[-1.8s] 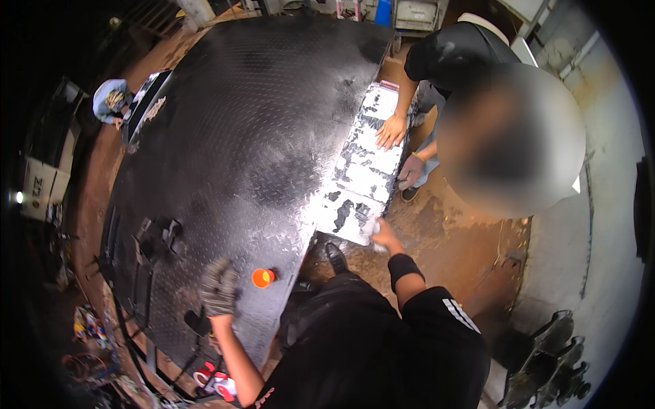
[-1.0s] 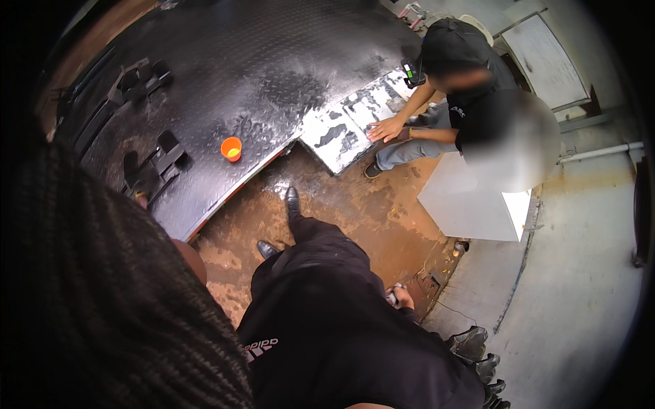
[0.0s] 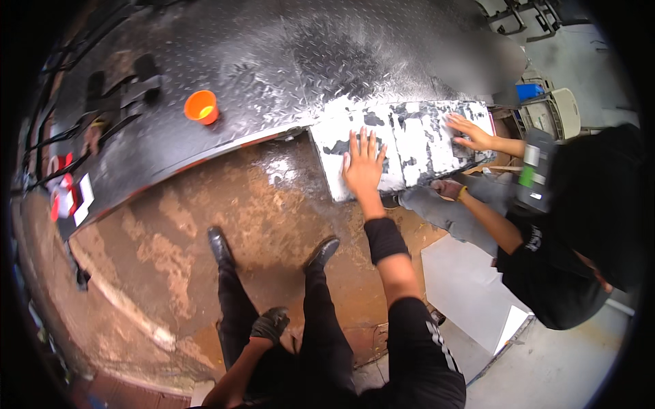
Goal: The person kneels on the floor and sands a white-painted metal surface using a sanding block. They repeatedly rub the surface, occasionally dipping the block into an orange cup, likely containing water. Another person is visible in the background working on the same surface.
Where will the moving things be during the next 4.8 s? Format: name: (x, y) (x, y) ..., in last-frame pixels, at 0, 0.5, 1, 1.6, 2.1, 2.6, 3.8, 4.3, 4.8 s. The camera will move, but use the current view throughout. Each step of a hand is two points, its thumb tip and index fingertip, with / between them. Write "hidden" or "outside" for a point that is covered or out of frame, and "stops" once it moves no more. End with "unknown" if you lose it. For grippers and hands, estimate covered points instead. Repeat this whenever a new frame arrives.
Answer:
left hand: (286, 316)/(282, 307) (308, 280)/(309, 277) (320, 274)/(323, 268) (321, 283)/(331, 274) (316, 283)/(325, 275) (309, 290)/(314, 288) (314, 276)/(320, 272) (309, 270)/(315, 265) (293, 257)/(299, 250)
right hand: (343, 156)/(350, 130) (349, 153)/(358, 131) (350, 139)/(361, 117) (348, 138)/(355, 115) (334, 168)/(343, 147) (347, 148)/(357, 125) (353, 139)/(361, 114) (323, 155)/(332, 131) (316, 176)/(326, 150)

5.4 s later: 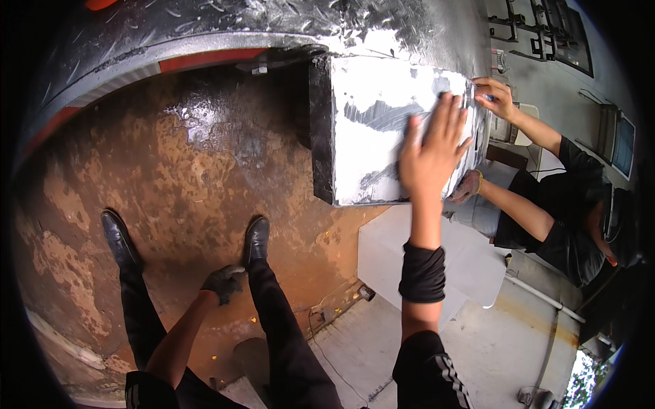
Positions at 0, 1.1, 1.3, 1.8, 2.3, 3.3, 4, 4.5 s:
left hand: (237, 285)/(242, 272) (246, 279)/(252, 273) (246, 279)/(253, 272) (245, 280)/(251, 266) (247, 280)/(252, 267) (248, 283)/(256, 270) stops
right hand: (408, 118)/(443, 95) (379, 132)/(403, 95) (374, 139)/(398, 102) (371, 120)/(399, 83) (384, 141)/(406, 109) (439, 132)/(463, 112) (401, 157)/(466, 124) (392, 150)/(464, 125)

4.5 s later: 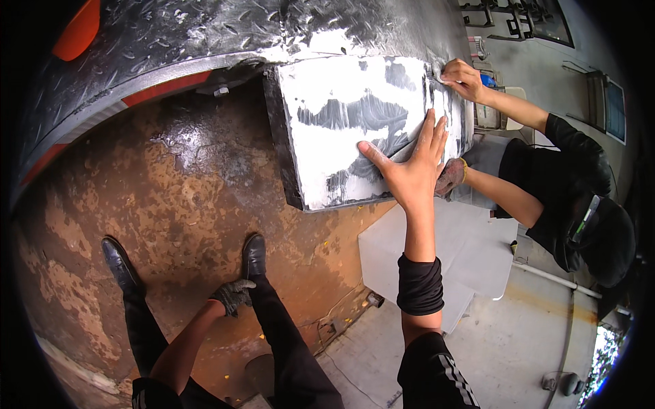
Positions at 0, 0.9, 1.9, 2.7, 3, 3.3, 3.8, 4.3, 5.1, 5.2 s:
left hand: (246, 296)/(254, 286) (244, 295)/(252, 285) (243, 297)/(252, 287) (245, 296)/(253, 285) (246, 298)/(254, 288) (248, 298)/(256, 288) (243, 299)/(252, 290) (257, 303)/(267, 293) (265, 303)/(274, 292) (267, 302)/(277, 291)
right hand: (361, 149)/(435, 112) (341, 176)/(379, 135) (333, 201)/(365, 152) (316, 189)/(346, 136) (326, 214)/(346, 165) (428, 136)/(453, 126) (308, 97)/(335, 57) (308, 126)/(322, 86) (303, 147)/(314, 105) (307, 162)/(318, 121)

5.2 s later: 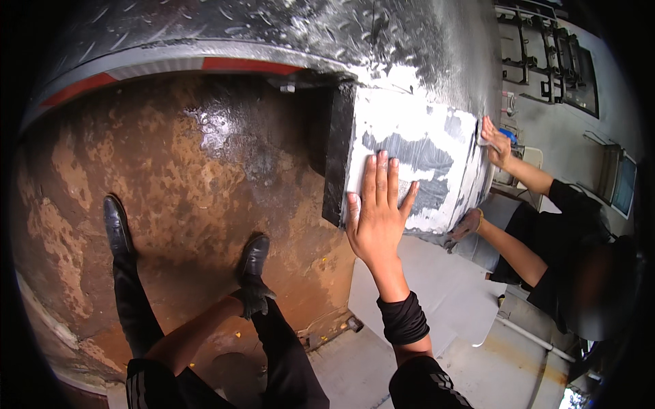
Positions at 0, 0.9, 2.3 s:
left hand: (263, 303)/(275, 296) (264, 304)/(275, 291) (239, 298)/(247, 294)
right hand: (357, 184)/(377, 149) (366, 144)/(387, 111) (356, 148)/(395, 120)

